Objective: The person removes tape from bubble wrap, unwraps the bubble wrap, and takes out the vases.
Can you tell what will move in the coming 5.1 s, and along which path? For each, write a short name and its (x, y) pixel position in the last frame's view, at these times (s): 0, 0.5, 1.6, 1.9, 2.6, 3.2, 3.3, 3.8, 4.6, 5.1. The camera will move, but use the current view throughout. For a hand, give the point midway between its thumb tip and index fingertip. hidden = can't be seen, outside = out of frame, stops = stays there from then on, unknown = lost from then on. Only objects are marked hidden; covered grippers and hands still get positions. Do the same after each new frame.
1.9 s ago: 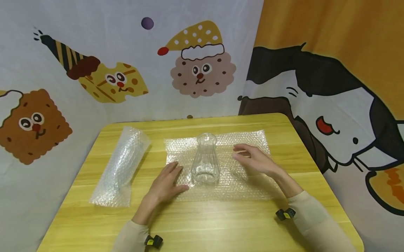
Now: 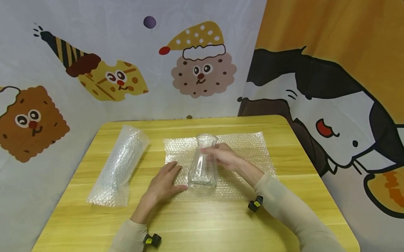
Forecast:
clear glass vase: (204, 162) (207, 165) (241, 121) (244, 113) (241, 111) (238, 113) stops
right hand: (204, 152) (209, 150) (245, 111) (246, 107) (244, 105) (240, 107) (240, 107) (240, 106) (240, 122) (232, 163)

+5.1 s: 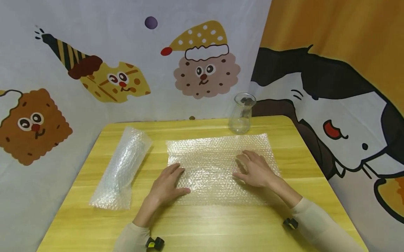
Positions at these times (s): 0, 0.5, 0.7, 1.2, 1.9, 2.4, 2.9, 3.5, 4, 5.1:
flat bubble wrap sheet: (223, 169) (223, 169) (226, 170) (235, 170) (252, 170) (258, 170) stops
left hand: (187, 180) (188, 180) (191, 181) (201, 182) (219, 183) (224, 184) (222, 183) (204, 167) (165, 154) (112, 155)
right hand: (236, 165) (239, 172) (242, 173) (253, 173) (272, 173) (277, 173) (269, 168) (236, 159) (202, 155) (150, 158)

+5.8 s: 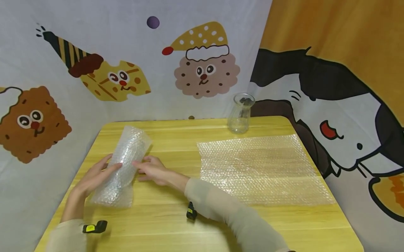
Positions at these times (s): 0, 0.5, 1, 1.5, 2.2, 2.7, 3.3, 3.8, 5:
bubble-wrapped vase: (124, 167) (132, 166) (148, 160) (177, 156) (217, 163) (223, 166) (221, 168) (215, 168) (208, 169)
left hand: (117, 158) (124, 159) (138, 151) (169, 149) (208, 156) (216, 159) (216, 162) (205, 163) (202, 157)
right hand: (136, 162) (143, 160) (159, 150) (188, 146) (228, 153) (234, 157) (232, 159) (225, 159) (218, 157)

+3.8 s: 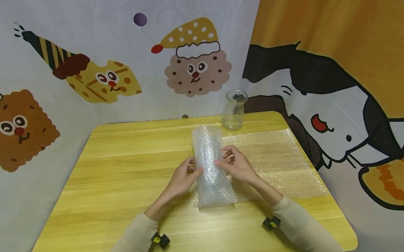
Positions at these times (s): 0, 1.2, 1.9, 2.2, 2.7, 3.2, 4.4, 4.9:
bubble-wrapped vase: (210, 167) (203, 168) (193, 169) (193, 169) (188, 170) stops
left hand: (200, 162) (197, 156) (184, 160) (182, 160) (185, 158) stops
right hand: (220, 157) (213, 156) (205, 164) (203, 164) (195, 163) (194, 158) (198, 160) (200, 159)

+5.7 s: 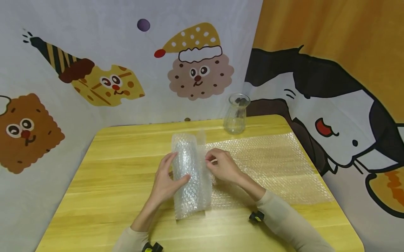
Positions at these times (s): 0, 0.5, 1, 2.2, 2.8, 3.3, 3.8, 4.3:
bubble-wrapped vase: (189, 175) (187, 175) (187, 175) (184, 176) (178, 177) (170, 178) stops
left hand: (184, 165) (184, 165) (183, 165) (178, 166) (169, 168) (159, 173) (158, 171) (172, 165)
right hand: (207, 162) (214, 164) (217, 171) (211, 181) (211, 182) unknown

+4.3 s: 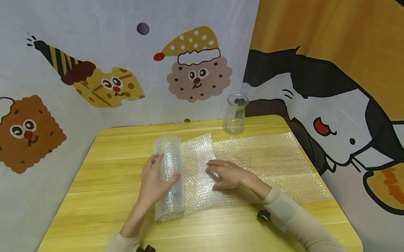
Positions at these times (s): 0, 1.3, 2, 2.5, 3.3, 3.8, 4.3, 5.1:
bubble-wrapped vase: (169, 178) (162, 177) (157, 178) (155, 178) (156, 178) (155, 178) (155, 177) (148, 177)
left hand: (171, 165) (157, 168) (145, 172) (142, 174) (151, 169) (155, 167) (152, 168) (142, 170)

